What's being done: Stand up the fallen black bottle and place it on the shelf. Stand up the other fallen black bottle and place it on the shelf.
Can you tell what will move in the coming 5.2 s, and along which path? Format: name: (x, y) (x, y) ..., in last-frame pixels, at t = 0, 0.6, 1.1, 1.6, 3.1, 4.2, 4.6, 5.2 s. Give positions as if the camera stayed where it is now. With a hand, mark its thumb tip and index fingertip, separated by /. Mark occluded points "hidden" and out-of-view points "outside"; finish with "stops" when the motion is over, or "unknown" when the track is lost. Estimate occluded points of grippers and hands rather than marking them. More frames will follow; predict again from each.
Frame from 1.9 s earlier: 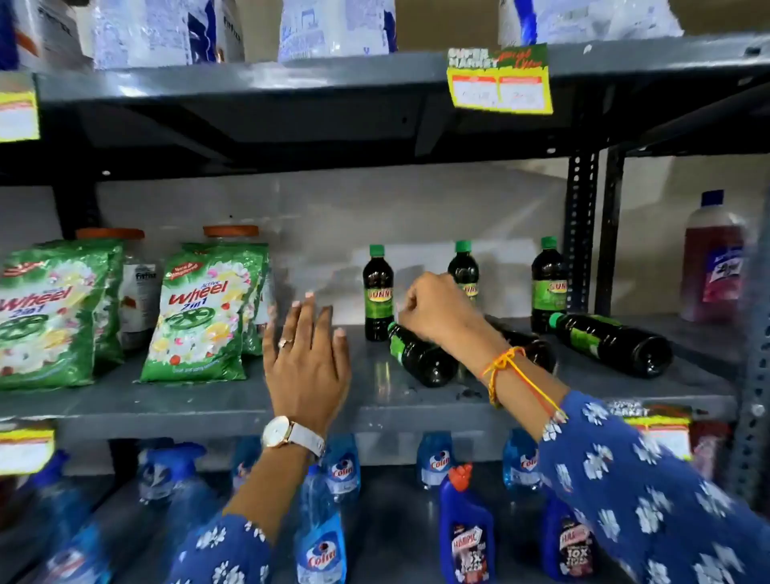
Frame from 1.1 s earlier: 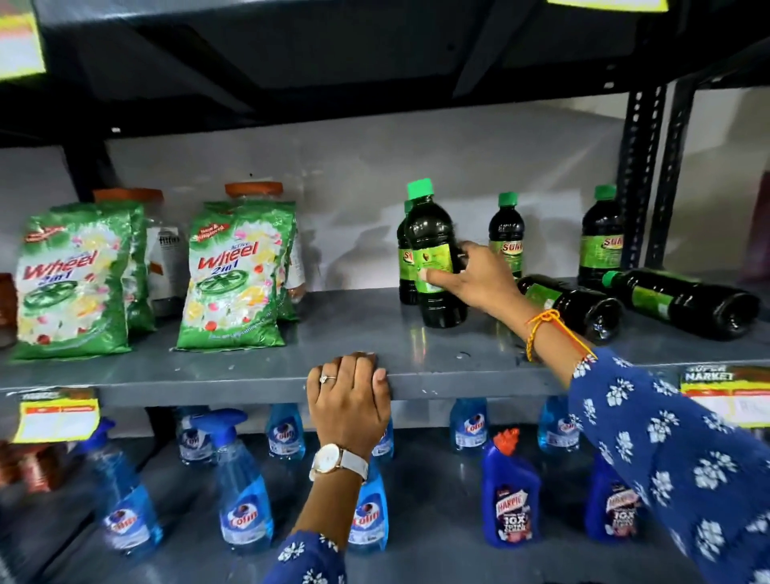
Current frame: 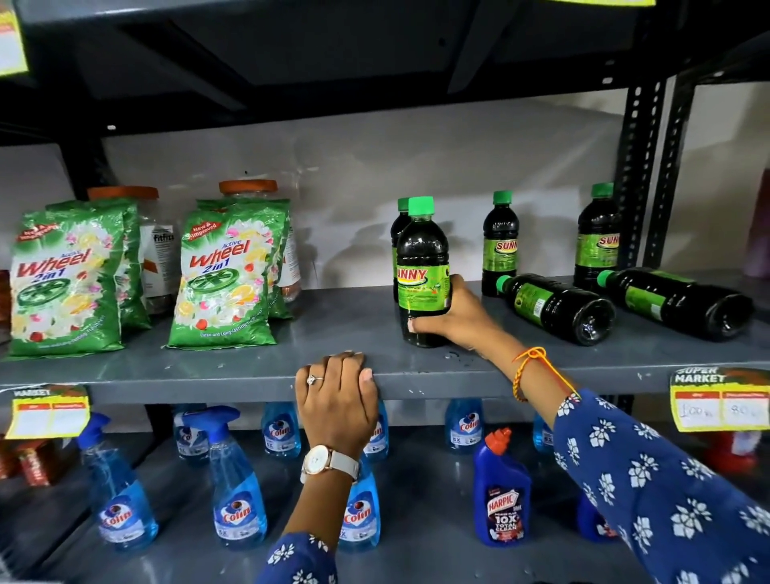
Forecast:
black Sunny bottle with green cap: (557, 308) (557, 308) (557, 308) (557, 308) (548, 267) (547, 268) (568, 276) (572, 278)
left hand: (359, 363)/(354, 362) (358, 365)/(354, 363) (359, 364)/(354, 368) (359, 366)/(353, 365) (528, 347)/(514, 357) (528, 348)/(512, 356) (525, 346)/(513, 362) (525, 347)/(514, 363)
right hand: (408, 325)/(429, 288) (407, 332)/(419, 298) (406, 346)/(420, 318) (404, 354)/(417, 324) (540, 293)/(557, 271) (537, 318)/(547, 292) (556, 333)/(573, 310) (567, 341)/(573, 312)

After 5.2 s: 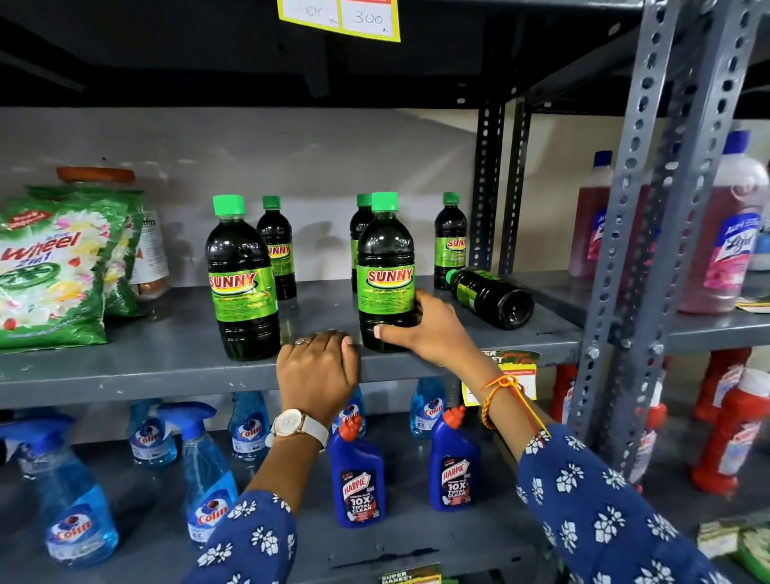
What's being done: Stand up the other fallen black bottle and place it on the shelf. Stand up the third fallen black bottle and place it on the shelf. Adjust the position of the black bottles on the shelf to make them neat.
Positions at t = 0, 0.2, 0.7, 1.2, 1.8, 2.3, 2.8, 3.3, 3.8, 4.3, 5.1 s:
black Sunny bottle with green cap: (491, 297) (491, 297) (484, 300) (475, 287) (485, 261) (484, 261) (480, 261) (481, 262) (488, 263) (502, 270) (506, 270)
left hand: (342, 338)/(340, 354) (344, 341)/(341, 356) (491, 338)/(475, 321) (479, 337)/(463, 350) (470, 332)/(465, 346) (469, 336)/(463, 348) (469, 337)/(462, 347) (470, 339)/(460, 345) (471, 336)/(462, 347) (471, 336)/(464, 354) (252, 302)/(172, 291)
right hand: (373, 332)/(385, 305) (374, 332)/(390, 313) (463, 261)/(486, 258) (466, 287)/(488, 275) (466, 286)/(490, 265) (470, 302)/(491, 270) (475, 301)/(488, 274) (471, 298)/(495, 267) (478, 307)/(490, 283) (497, 317)/(502, 287) (347, 332)/(400, 283)

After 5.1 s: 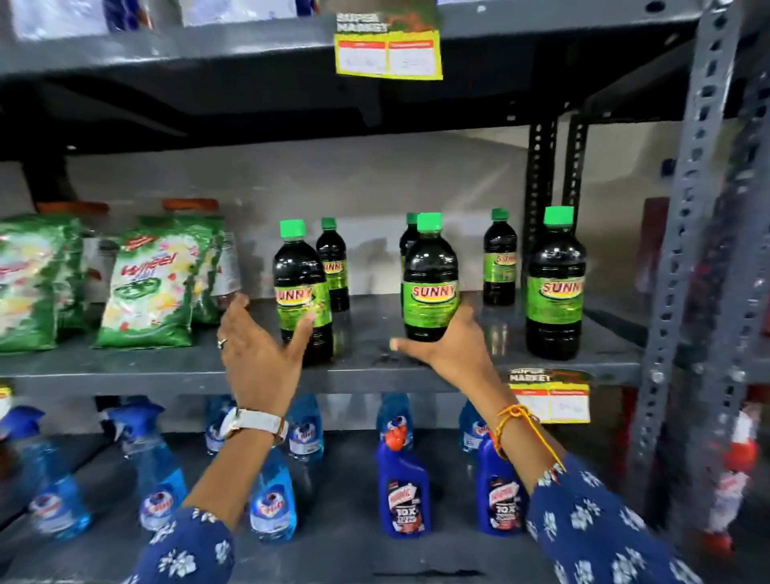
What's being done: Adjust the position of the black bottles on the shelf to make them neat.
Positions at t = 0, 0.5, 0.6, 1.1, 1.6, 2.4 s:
left hand: (309, 313)/(244, 302) (335, 341)/(291, 346) (333, 342)/(290, 348) (333, 342)/(292, 350) (411, 329)/(342, 290) (457, 339)/(401, 337)
right hand: (392, 343)/(445, 298) (397, 349)/(446, 317) (397, 350)/(447, 316) (393, 348)/(443, 318) (533, 299)/(615, 260) (525, 348)/(561, 305)

